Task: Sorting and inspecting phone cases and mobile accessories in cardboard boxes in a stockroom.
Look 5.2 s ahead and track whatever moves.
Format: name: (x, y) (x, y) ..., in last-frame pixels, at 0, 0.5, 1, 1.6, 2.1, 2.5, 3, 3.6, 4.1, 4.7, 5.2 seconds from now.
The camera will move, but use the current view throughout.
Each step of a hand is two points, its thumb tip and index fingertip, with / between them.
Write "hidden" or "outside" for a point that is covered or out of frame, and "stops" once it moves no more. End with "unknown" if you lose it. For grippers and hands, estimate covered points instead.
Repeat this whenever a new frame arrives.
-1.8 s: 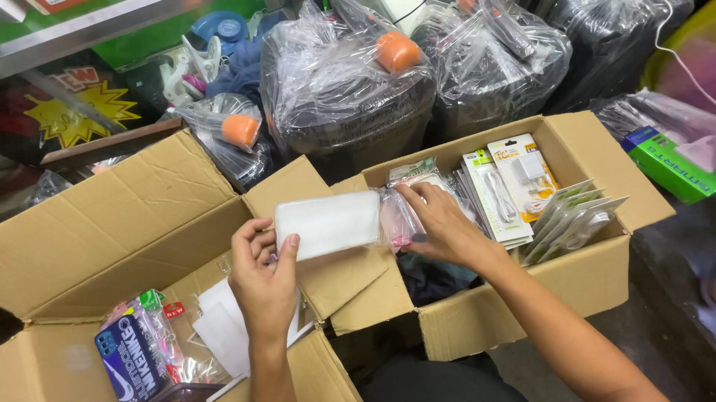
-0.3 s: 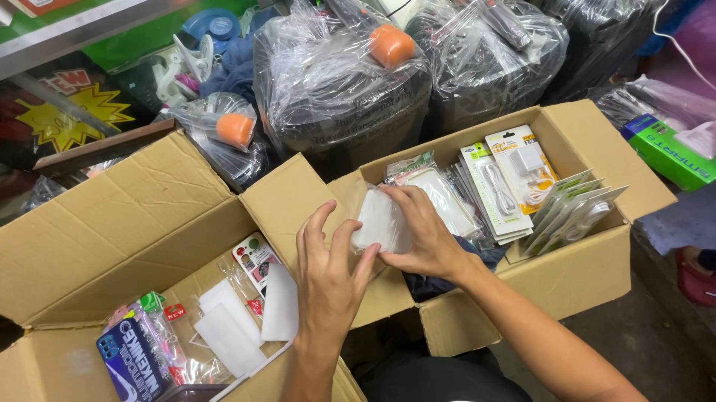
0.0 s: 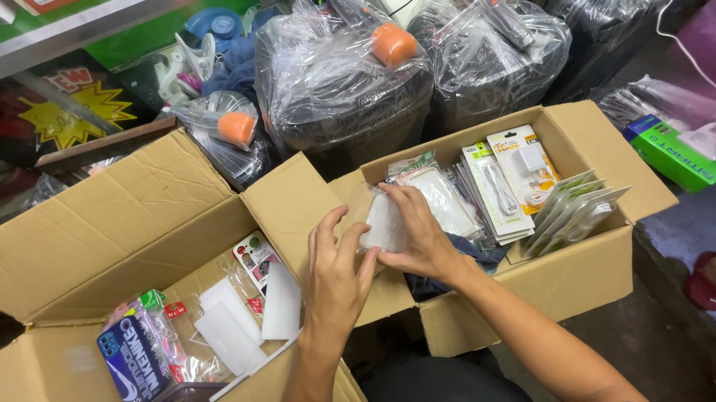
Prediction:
white foam-lined phone case: (381, 222) (380, 221) (405, 245) (387, 286) (373, 288) (369, 285) (376, 281) (374, 284) (378, 279) (402, 231) (417, 180)
clear plastic sleeve with pink tab: (379, 217) (375, 214) (405, 244) (391, 297) (376, 301) (371, 292) (378, 287) (376, 293) (379, 289) (400, 240) (409, 180)
left hand: (377, 251)/(364, 225) (364, 231)/(347, 215) (364, 227)/(357, 207) (335, 238)/(338, 224) (318, 256)/(331, 242) (330, 243)/(345, 241) (346, 258)/(352, 247) (365, 259)/(352, 236) (362, 261)/(354, 243) (353, 227)/(338, 208) (416, 207)/(374, 198)
right hand: (376, 254)/(383, 185) (367, 256)/(383, 176) (405, 209)/(397, 193) (389, 218)/(380, 212) (393, 225)/(380, 220) (399, 237)/(381, 236) (390, 248)/(375, 212) (382, 253)/(373, 233) (394, 250)/(382, 230) (420, 200)/(414, 182) (458, 194)/(450, 179)

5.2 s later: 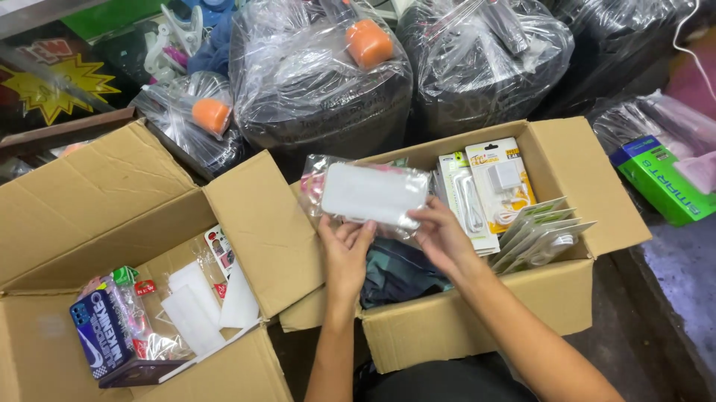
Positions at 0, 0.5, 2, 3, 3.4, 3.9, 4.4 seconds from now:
white foam-lined phone case: (374, 195) (398, 194) stops
clear plastic sleeve with pink tab: (365, 195) (396, 187) (403, 189) stops
white foam insert sheet: (238, 297) (238, 297) hidden (208, 256) (212, 225) stops
left hand: (369, 224)/(332, 209) (401, 243)/(367, 212) (258, 283)/(259, 270) (199, 271)/(199, 261) (196, 247)/(207, 239) (239, 260)/(210, 255) (244, 258)/(201, 260)
right hand: (414, 213)/(411, 195) (428, 213)/(425, 206) (321, 279)/(314, 250) (227, 277)/(229, 246) (234, 254)/(240, 246) (235, 251)/(244, 243) (235, 247)/(243, 240)

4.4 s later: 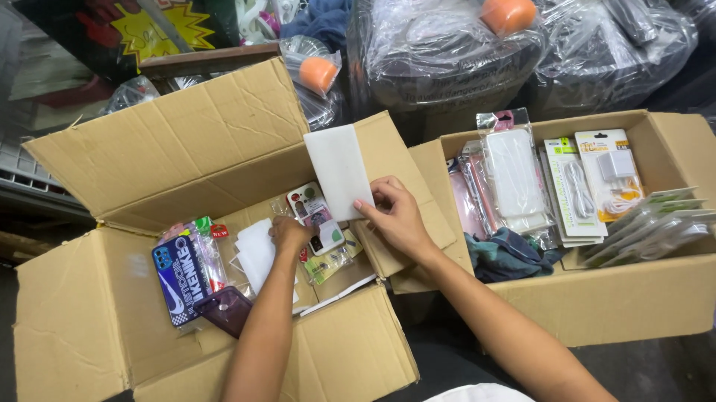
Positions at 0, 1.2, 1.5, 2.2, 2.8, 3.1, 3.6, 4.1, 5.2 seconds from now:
white foam insert sheet: (339, 173) (335, 171) (353, 161) (444, 158) (493, 156) (493, 153) (493, 164) (504, 167) (478, 168)
white Starbucks-print phone case: (315, 218) (323, 214) (327, 210) (436, 183) (496, 160) (498, 158) (500, 172) (499, 177) (495, 189)
clear plastic sleeve with red NEW label: (312, 246) (322, 241) (327, 250) (443, 234) (506, 188) (520, 182) (539, 192) (541, 179) (556, 237)
left hand: (316, 229)/(271, 226) (325, 219)/(313, 212) (327, 214)/(320, 203) (413, 202)/(404, 178) (462, 192)/(427, 154) (488, 194)/(457, 172) (498, 211)/(453, 186) (468, 206)/(457, 183) (441, 215)/(460, 189)
right hand: (356, 203)/(361, 199) (352, 201)/(358, 196) (362, 193)/(364, 192) (450, 206)/(443, 200) (489, 197)/(482, 184) (490, 200)/(483, 181) (502, 237)/(487, 194) (533, 215)/(523, 195) (511, 198)/(500, 196)

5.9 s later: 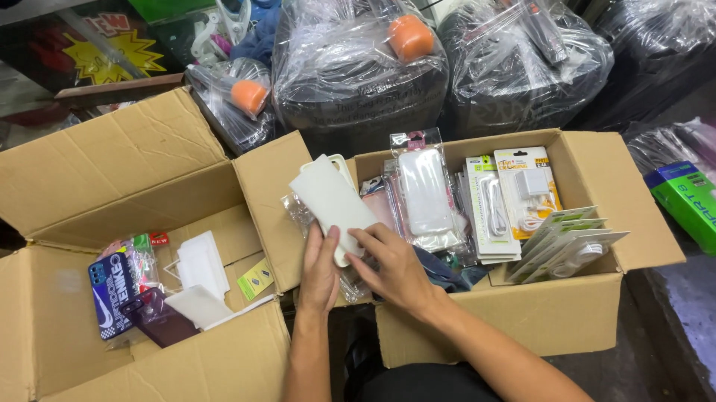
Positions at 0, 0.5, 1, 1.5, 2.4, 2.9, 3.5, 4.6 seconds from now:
white foam insert sheet: (333, 204) (341, 212) (345, 211) (362, 199) (353, 224) (336, 231) (319, 215) (319, 215)
white Starbucks-print phone case: (338, 210) (341, 212) (345, 211) (362, 199) (353, 224) (336, 231) (319, 215) (319, 215)
clear plastic sleeve with red NEW label: (332, 248) (342, 246) (340, 245) (335, 237) (352, 208) (427, 183) (428, 192) (407, 189)
left hand: (328, 229)/(335, 207) (338, 229)/(340, 208) (340, 226)/(343, 210) (346, 232)/(341, 211) (335, 222)/(342, 215) (320, 216)/(315, 226) (382, 212)/(364, 197) (380, 215)/(379, 202)
right hand: (352, 257)/(351, 230) (378, 246)/(380, 240) (376, 246)/(374, 226) (388, 235)/(385, 218) (387, 239)/(384, 235) (448, 214)/(448, 208) (449, 216)/(449, 210) (403, 242)/(412, 196)

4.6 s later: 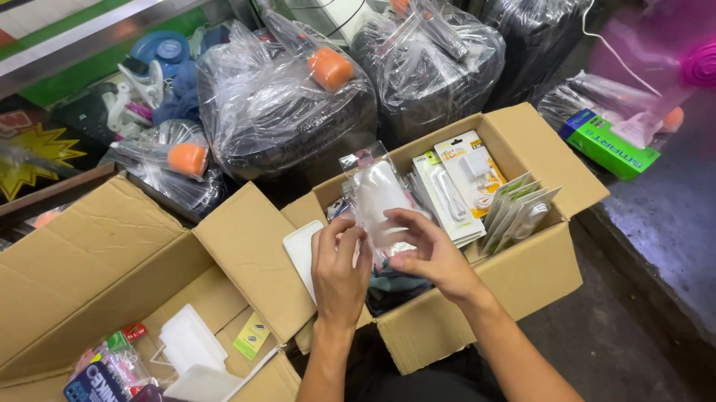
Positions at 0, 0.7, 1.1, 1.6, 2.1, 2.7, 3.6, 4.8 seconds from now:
clear plastic sleeve with red NEW label: (380, 212) (365, 228) (368, 239) (372, 242) (372, 237) (368, 220) (320, 229) (296, 251)
left hand: (363, 244)/(359, 233) (373, 256)/(351, 225) (326, 246)/(319, 246) (324, 244)/(322, 244) (322, 247)/(323, 248) (302, 246)/(306, 248) (299, 261)/(297, 263) (244, 254)/(246, 255)
right hand: (392, 264)/(387, 216) (382, 227)/(377, 219) (363, 225)/(357, 224) (360, 223)/(353, 226) (360, 227)/(351, 223) (366, 215)/(356, 227) (328, 256)/(306, 192) (329, 262)/(288, 221)

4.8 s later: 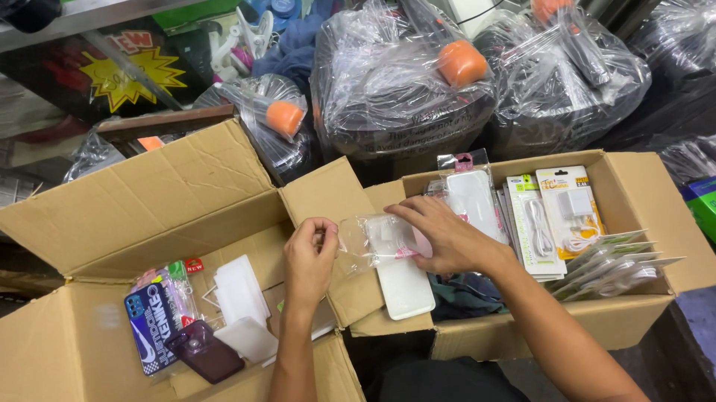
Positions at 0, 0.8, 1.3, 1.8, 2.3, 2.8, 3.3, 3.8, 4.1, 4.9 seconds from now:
white foam insert sheet: (401, 269) (401, 269) (372, 255) (360, 234) (330, 244) (285, 253) (308, 259) (313, 255) (295, 249) (321, 271)
white Starbucks-print phone case: (401, 269) (401, 269) (372, 255) (360, 234) (330, 244) (285, 253) (308, 259) (313, 255) (295, 249) (321, 271)
clear plastic sleeve with red NEW label: (386, 239) (404, 239) (393, 241) (382, 235) (382, 230) (381, 228) (385, 234) (382, 236) (385, 239) (395, 247)
left hand: (335, 228)/(334, 228) (371, 227)/(360, 228) (340, 223)/(339, 216) (325, 241)/(315, 222) (317, 274)/(308, 261) (255, 285)/(230, 270) (281, 275)/(265, 260) (288, 268)/(275, 248) (269, 270)/(253, 255) (301, 270)/(293, 244)
right hand: (416, 260)/(389, 208) (425, 262)/(413, 214) (414, 263)/(397, 215) (398, 257)/(375, 212) (395, 264)/(383, 205) (402, 262)/(390, 196) (404, 262)/(391, 203) (383, 268)/(378, 202) (400, 265)/(385, 206) (403, 268)/(385, 217)

